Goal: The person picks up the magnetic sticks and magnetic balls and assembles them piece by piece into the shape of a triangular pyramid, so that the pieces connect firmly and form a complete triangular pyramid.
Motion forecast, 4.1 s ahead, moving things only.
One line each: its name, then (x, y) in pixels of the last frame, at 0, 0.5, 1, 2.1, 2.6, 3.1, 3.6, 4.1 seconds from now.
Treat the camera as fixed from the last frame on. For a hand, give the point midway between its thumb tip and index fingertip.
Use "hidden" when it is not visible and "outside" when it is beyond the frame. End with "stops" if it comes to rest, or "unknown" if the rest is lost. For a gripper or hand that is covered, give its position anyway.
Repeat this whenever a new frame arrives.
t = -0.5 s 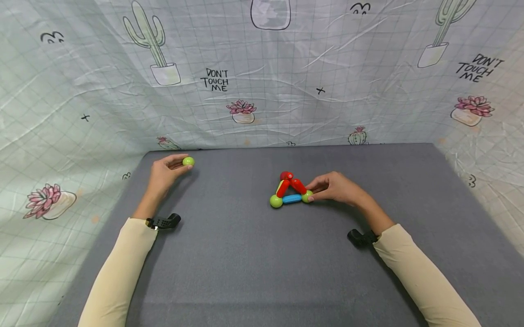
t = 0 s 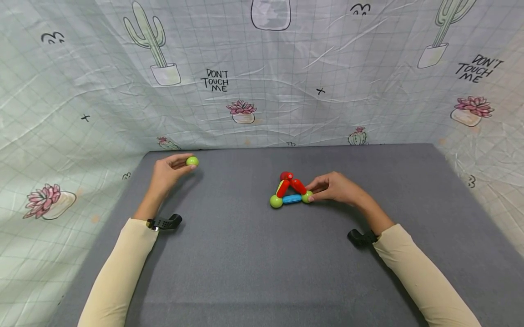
green magnetic ball: (192, 162) (197, 164) (201, 165) (212, 164) (214, 166) (222, 167) (230, 169) (239, 172)
left hand: (192, 161) (196, 163) (201, 164) (210, 164) (213, 165) (223, 168) (231, 169) (240, 172)

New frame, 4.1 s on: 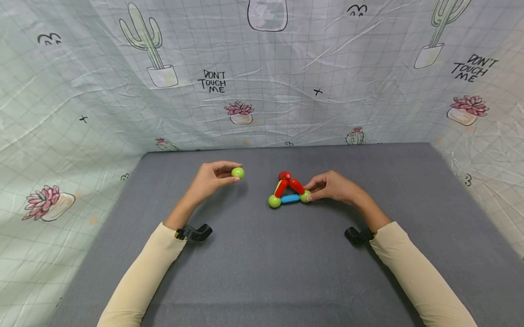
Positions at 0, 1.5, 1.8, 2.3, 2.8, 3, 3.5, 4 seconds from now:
green magnetic ball: (237, 173) (271, 172) (277, 172) (284, 173) (288, 174) stops
left hand: (239, 173) (271, 173) (277, 173) (285, 174) (289, 175) (290, 176) (290, 176) (287, 179)

